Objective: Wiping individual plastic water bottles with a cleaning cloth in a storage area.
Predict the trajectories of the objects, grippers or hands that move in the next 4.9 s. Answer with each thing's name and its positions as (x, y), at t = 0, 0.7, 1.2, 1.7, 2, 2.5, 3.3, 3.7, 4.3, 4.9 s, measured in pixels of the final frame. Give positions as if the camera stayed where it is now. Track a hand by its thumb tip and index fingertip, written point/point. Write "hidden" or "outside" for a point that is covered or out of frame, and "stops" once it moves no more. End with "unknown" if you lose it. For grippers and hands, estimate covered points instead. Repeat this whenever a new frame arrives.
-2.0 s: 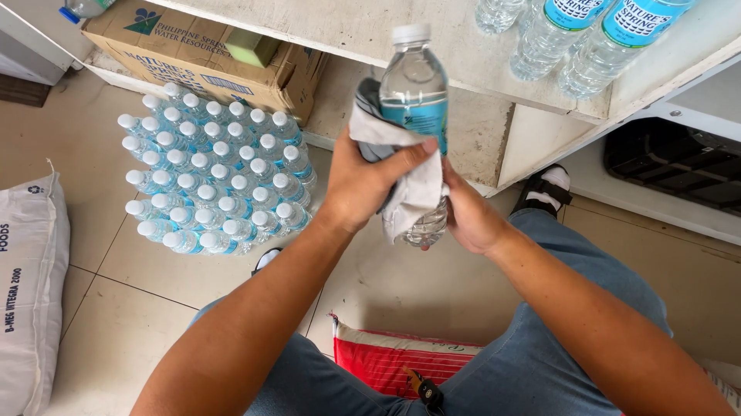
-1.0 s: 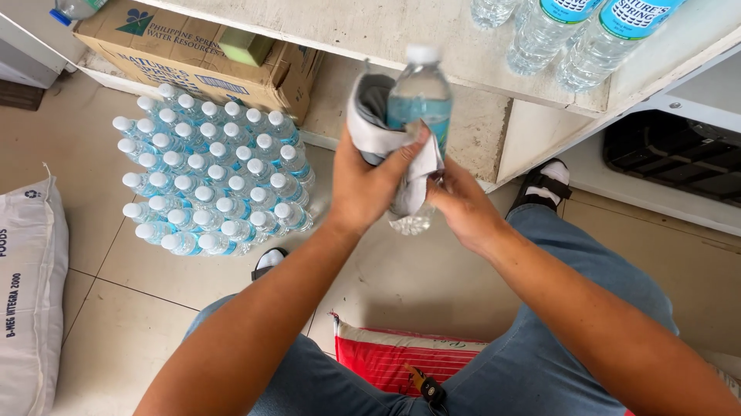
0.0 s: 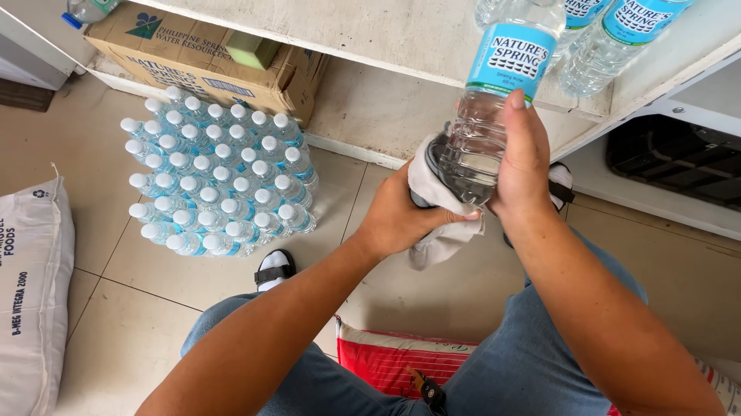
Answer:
white and grey cleaning cloth: (440, 202) (387, 146) (387, 139) (442, 194) (440, 195) (435, 203) (385, 148) (372, 134) (429, 187) (434, 192)
clear water bottle with blue label: (500, 92) (422, 192) (428, 193) (489, 92) (491, 90) (490, 97) (425, 183) (417, 195) (489, 87) (507, 88)
left hand: (486, 219)/(454, 171) (422, 124)/(394, 121) (416, 124)/(390, 116) (491, 194)/(457, 163) (476, 216)/(445, 161) (469, 229)/(457, 165) (431, 139)/(398, 111) (412, 130)/(388, 105) (476, 187)/(441, 154) (442, 203)/(438, 163)
right hand: (523, 97)/(491, 96) (429, 194)/(408, 165) (429, 202)/(418, 192) (518, 91)/(474, 107) (542, 90)/(496, 76) (525, 91)/(476, 83) (457, 186)/(411, 210) (433, 215)/(414, 211) (528, 88)/(464, 98) (536, 88)/(486, 86)

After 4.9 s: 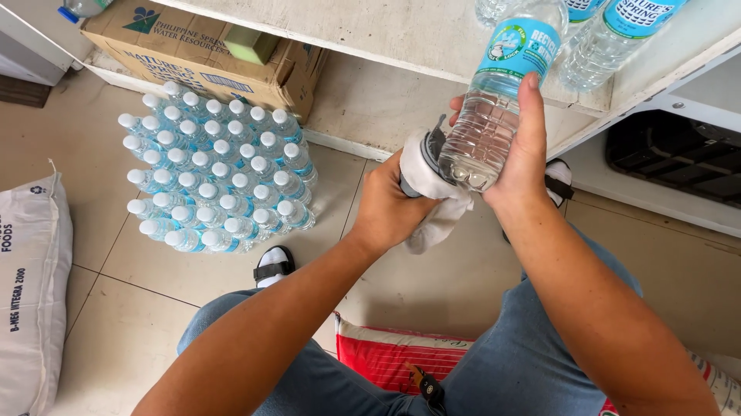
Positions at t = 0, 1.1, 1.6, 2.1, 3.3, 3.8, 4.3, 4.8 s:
white and grey cleaning cloth: (433, 187) (362, 121) (393, 134) (433, 172) (416, 173) (373, 124) (392, 137) (442, 184)
clear water bottle with blue label: (507, 83) (412, 193) (430, 187) (492, 93) (426, 129) (420, 190) (422, 149) (515, 78)
left hand: (441, 198)/(437, 158) (393, 105)/(373, 97) (427, 128)/(396, 108) (468, 176)/(446, 152) (467, 176)/(432, 130) (415, 126)/(388, 103) (433, 141)/(398, 108) (473, 203)/(450, 162)
right hand: (536, 83)/(486, 81) (426, 207)/(409, 198) (426, 202)/(418, 184) (507, 93)/(479, 86) (474, 121)/(410, 133) (425, 236)/(411, 200) (429, 175)/(421, 165) (561, 81)/(482, 73)

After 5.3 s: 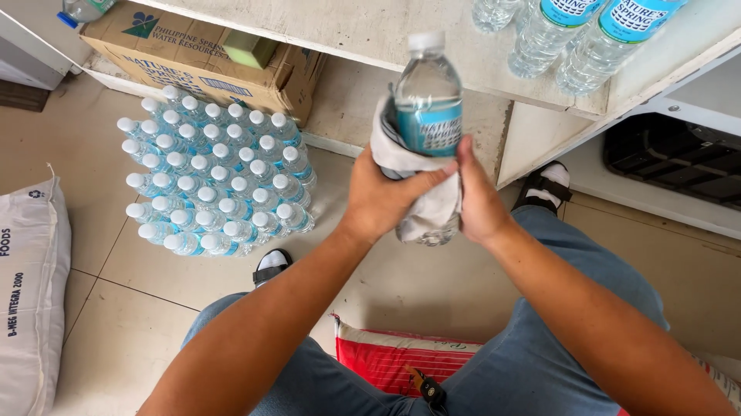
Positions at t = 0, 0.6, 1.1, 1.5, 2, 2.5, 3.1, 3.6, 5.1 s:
white and grey cleaning cloth: (415, 173) (374, 124) (415, 161) (440, 198) (421, 187) (374, 140) (388, 149) (374, 131) (385, 150)
clear water bottle with blue label: (430, 136) (422, 189) (450, 135) (492, 91) (436, 123) (400, 133) (430, 169) (418, 162) (404, 138)
left hand: (466, 177)/(422, 135) (410, 119)/(386, 109) (451, 157)/(429, 137) (480, 219)/(465, 169) (453, 194)/(438, 152) (417, 134)/(387, 108) (434, 136)/(403, 115) (407, 109)/(387, 103) (444, 155)/(394, 114)
right hand: (474, 131)/(413, 134) (429, 208)/(422, 191) (458, 147)/(438, 152) (551, 82)/(483, 97) (475, 116)/(429, 114) (413, 206)/(401, 186) (436, 225)/(426, 189) (430, 214)/(429, 175) (437, 174)/(400, 157)

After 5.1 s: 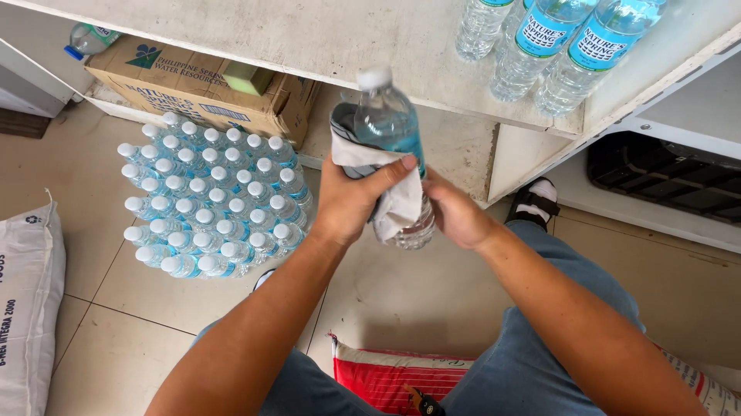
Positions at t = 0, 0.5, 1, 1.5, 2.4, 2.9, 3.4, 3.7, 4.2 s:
white and grey cleaning cloth: (377, 168) (365, 147) (443, 204) (415, 191) (427, 211) (405, 187) (438, 217) (439, 221) (444, 223)
clear water bottle with blue label: (395, 156) (400, 170) (472, 131) (448, 138) (456, 98) (469, 81) (491, 25) (493, 25) (493, 15)
left hand: (431, 171)/(385, 134) (398, 150)/(371, 117) (467, 236)/(456, 157) (435, 191)/(413, 165) (461, 213)/(441, 177) (429, 201)/(405, 175) (459, 247)/(442, 211) (453, 250)/(443, 215) (457, 252)/(448, 217)
right hand: (426, 188)/(391, 174) (409, 194)/(391, 181) (514, 107)/(459, 124) (473, 122)/(438, 135) (463, 121)/(436, 112) (423, 128)/(477, 82) (451, 66)/(514, 31) (454, 79)/(511, 42) (439, 115)/(455, 84)

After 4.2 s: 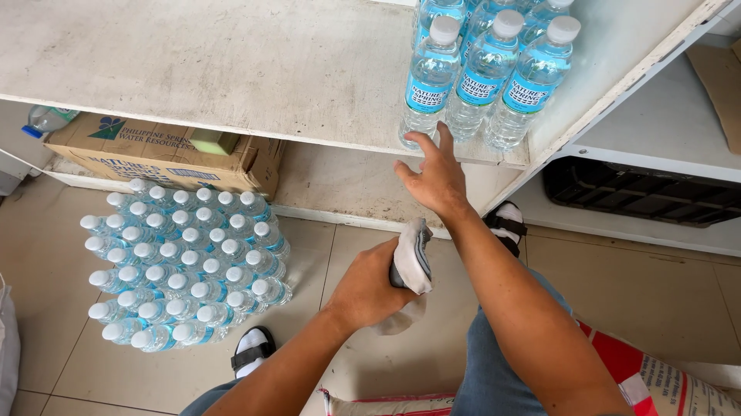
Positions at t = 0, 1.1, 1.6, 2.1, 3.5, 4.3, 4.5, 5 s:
white and grey cleaning cloth: (411, 266) (411, 275) (414, 277) (414, 276) (342, 345) (407, 395) (429, 390) (358, 315)
clear water bottle with blue label: (428, 88) (429, 82) (430, 79) (432, 77) (395, 84) stops
clear water bottle with blue label: (272, 240) (272, 240) (272, 240) (272, 240) (272, 240) (272, 240) (326, 207) (333, 239)
left hand: (425, 292)/(414, 260) (417, 299)/(413, 266) (419, 301)/(413, 269) (421, 302)/(413, 267) (316, 367)/(331, 331) outside/(390, 390) outside/(404, 397) (346, 348)/(338, 302)
right hand: (397, 166)/(408, 139) (397, 157)/(408, 123) (397, 158)/(407, 119) (400, 156)/(409, 115) (330, 208)/(334, 192) (334, 217)/(322, 185) (331, 218)/(319, 195) (319, 229)/(322, 219)

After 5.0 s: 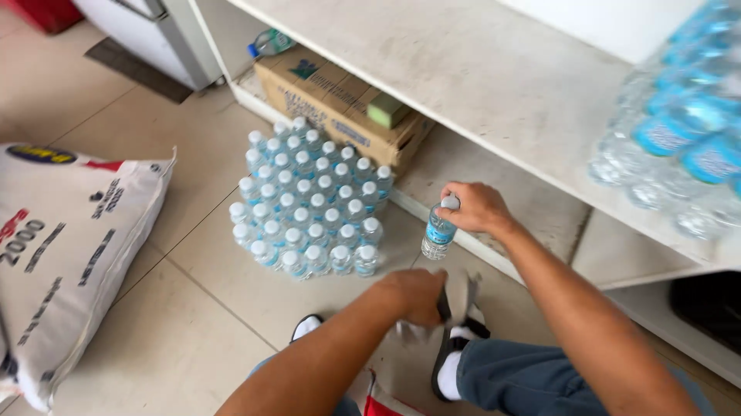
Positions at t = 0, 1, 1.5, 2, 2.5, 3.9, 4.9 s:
white and grey cleaning cloth: (454, 300) (414, 219) (398, 198) (384, 181) (432, 205) (446, 171) (394, 165)
clear water bottle with blue label: (441, 228) (425, 168) (413, 192) (425, 225) (463, 151) (460, 181) (425, 220)
left hand: (435, 323)/(437, 281) (451, 222)/(431, 187) (435, 192)/(409, 165) (410, 161)/(398, 165) (431, 169)/(418, 171) (471, 181)/(445, 114) (398, 136)/(394, 144)
right hand: (440, 212)/(445, 204) (433, 148)/(442, 112) (425, 227)/(435, 177) (416, 249)/(421, 221) (441, 202)/(436, 199) (474, 182)/(456, 165) (436, 203)/(423, 198)

